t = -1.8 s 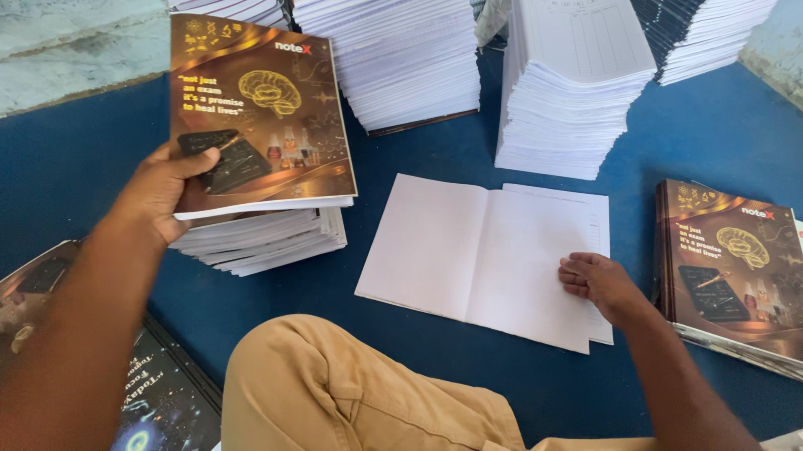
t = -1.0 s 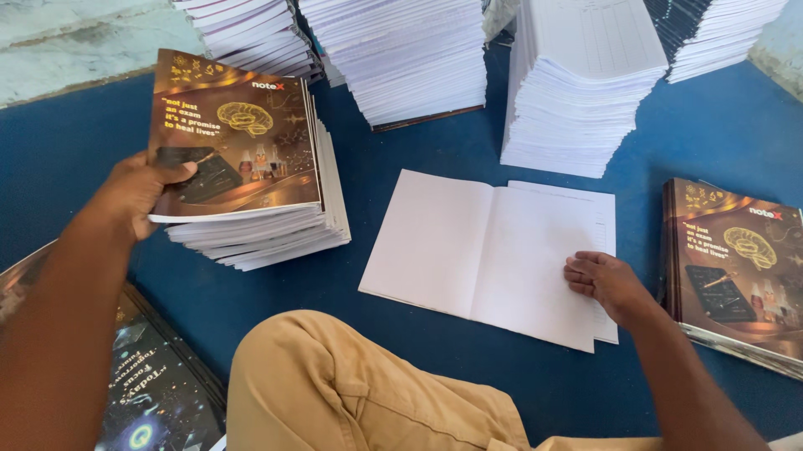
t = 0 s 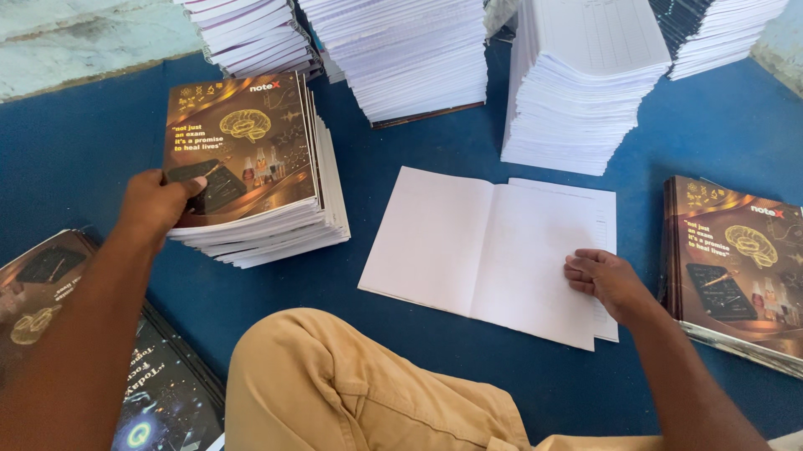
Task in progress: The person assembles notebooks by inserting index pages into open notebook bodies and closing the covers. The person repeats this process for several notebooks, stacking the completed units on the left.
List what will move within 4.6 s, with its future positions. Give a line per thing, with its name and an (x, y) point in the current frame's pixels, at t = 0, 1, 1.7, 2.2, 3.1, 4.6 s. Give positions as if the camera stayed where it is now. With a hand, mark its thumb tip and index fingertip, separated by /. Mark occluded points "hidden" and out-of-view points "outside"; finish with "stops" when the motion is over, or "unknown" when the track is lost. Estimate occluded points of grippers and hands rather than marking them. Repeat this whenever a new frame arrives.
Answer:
left hand: (198, 181)/(191, 183) (204, 185)/(189, 189) (239, 154)/(195, 110) (397, 149)/(372, 114) (412, 217)/(397, 197) (413, 247)/(393, 229)
right hand: (571, 257)/(576, 256) (570, 257)/(576, 255) (566, 257)/(572, 254) (566, 257)/(571, 253) (563, 264)/(576, 252) (641, 272)/(706, 255)

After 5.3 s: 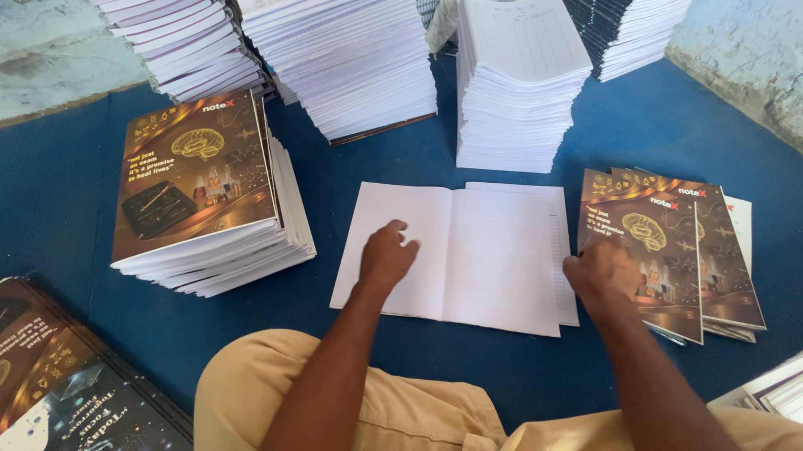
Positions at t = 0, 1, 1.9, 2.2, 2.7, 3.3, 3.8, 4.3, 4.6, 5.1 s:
brown noteX cover with white inside: (640, 253) (590, 245) (550, 248) (542, 251) (533, 249) (543, 246) (544, 235) (518, 227) (508, 219) (507, 217)
left hand: (417, 244)/(403, 226) (501, 254)/(509, 266) (477, 245)/(505, 256) (493, 272)/(491, 260) (479, 278)/(480, 259) (484, 285)/(478, 270) (492, 282)/(477, 273) (514, 254)/(508, 254) (525, 233)/(518, 232) (531, 241)/(502, 214)
right hand: (572, 263)/(584, 265) (526, 258)/(538, 255) (489, 258)/(507, 261) (506, 262)/(510, 260) (556, 254)/(574, 239) (593, 242)/(603, 231) (591, 227)/(591, 217) (551, 206)/(544, 210) (537, 206)/(526, 209) (530, 205)/(521, 215)

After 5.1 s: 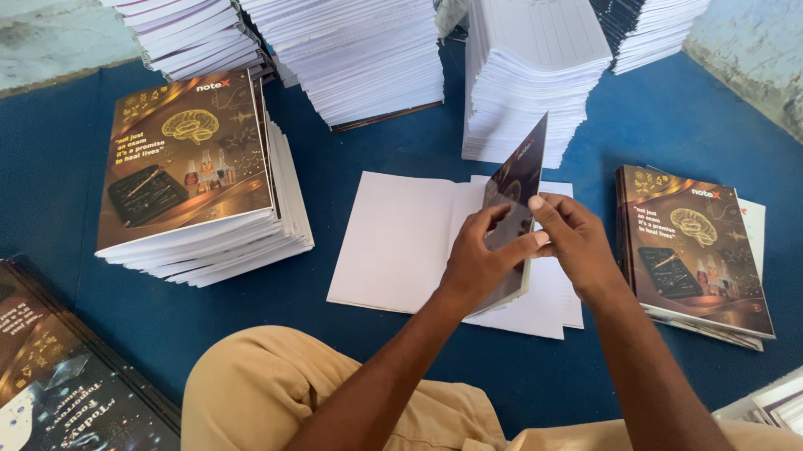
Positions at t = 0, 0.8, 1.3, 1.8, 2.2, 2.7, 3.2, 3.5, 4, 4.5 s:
brown noteX cover with white inside: (514, 213) (506, 231) (501, 231) (495, 238) (487, 242) (486, 245) (486, 250) (485, 252) stops
left hand: (538, 239)/(506, 208) (478, 217)/(474, 181) (434, 211)/(422, 174) (404, 221)/(392, 180) (396, 232)/(373, 189) (398, 239)/(366, 198) (395, 249)/(385, 216) (395, 253)/(387, 225) (392, 254)/(391, 235) (399, 261)/(392, 234)
right hand: (537, 200)/(526, 210) (559, 213)/(549, 217) (587, 222)/(581, 223) (598, 237)/(598, 234) (594, 249)/(604, 235) (594, 259)/(616, 228) (586, 262)/(603, 233) (566, 264)/(596, 240) (553, 271)/(576, 255) (558, 269)/(568, 263)

